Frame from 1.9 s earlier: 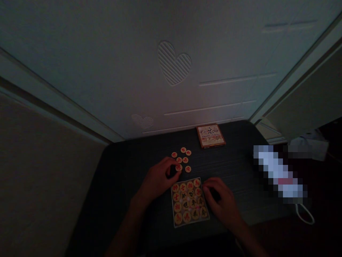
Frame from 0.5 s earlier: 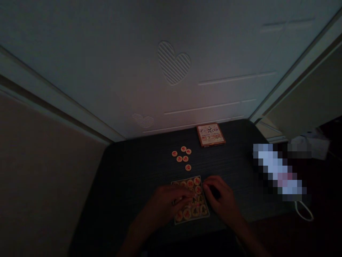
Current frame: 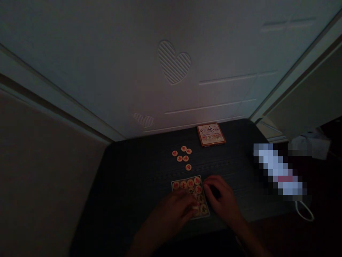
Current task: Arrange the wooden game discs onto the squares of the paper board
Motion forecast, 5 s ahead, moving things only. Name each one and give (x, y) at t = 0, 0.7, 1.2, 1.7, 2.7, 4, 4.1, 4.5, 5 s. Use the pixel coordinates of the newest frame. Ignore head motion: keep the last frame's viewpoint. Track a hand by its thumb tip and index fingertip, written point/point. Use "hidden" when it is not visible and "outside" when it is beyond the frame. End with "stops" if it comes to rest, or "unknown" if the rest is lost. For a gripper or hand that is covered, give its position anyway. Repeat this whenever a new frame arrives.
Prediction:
left hand: (194, 211)/(198, 208) (195, 209)/(198, 205) (197, 219)/(198, 210) (195, 210)/(198, 209) (185, 200)/(192, 193) (178, 164)/(179, 158) stops
right hand: (206, 187)/(203, 186) (207, 187)/(203, 186) (207, 187)/(203, 186) (206, 187)/(203, 186) (206, 187)/(203, 186) (191, 159)/(187, 157) (191, 160)/(185, 157) (194, 161)/(188, 160) (195, 162)/(187, 160)

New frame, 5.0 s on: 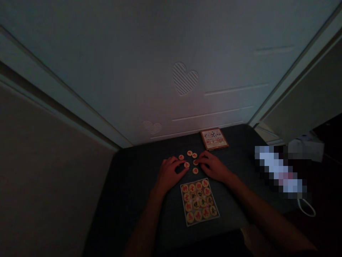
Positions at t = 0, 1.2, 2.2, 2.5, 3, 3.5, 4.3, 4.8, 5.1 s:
round wooden disc with red character: (196, 162) (202, 161) (212, 202) stops
right hand: (202, 165)/(194, 164) (202, 163)/(201, 161) (214, 210)/(210, 204) (213, 210)/(210, 205) (213, 209)/(209, 204) (214, 207)/(209, 201) stops

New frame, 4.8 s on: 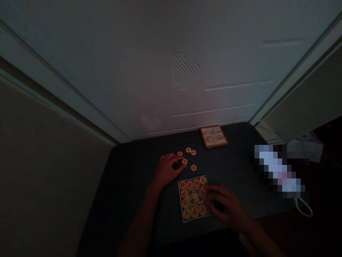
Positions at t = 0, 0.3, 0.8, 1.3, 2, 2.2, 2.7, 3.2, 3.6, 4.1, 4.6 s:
round wooden disc with red character: (184, 161) (185, 162) (184, 161) (182, 162) (207, 193) (209, 195) (219, 204) (212, 209) stops
left hand: (185, 166)/(185, 160) (185, 165)/(185, 160) (185, 165)/(184, 160) (182, 168)/(182, 160) (205, 197)/(207, 190) (209, 200)/(211, 194) (182, 187)/(184, 185) (166, 180)/(166, 177) stops
right hand: (209, 205)/(205, 199) (212, 204)/(206, 199) (214, 197)/(210, 197) (216, 193)/(212, 192) (214, 198)/(211, 190) (212, 202)/(208, 195) (221, 207)/(217, 201) (214, 210)/(212, 210) (213, 207)/(213, 208) stops

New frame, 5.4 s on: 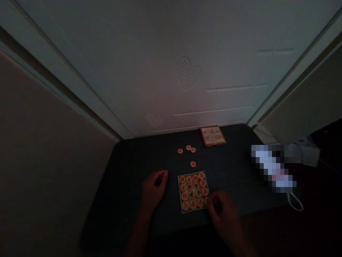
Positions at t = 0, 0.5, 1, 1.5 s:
left hand: (167, 174)/(168, 172) (167, 177)/(168, 175) (200, 207)/(205, 205) (200, 205)/(205, 204)
right hand: (209, 199)/(210, 204) (212, 206)/(208, 202) stops

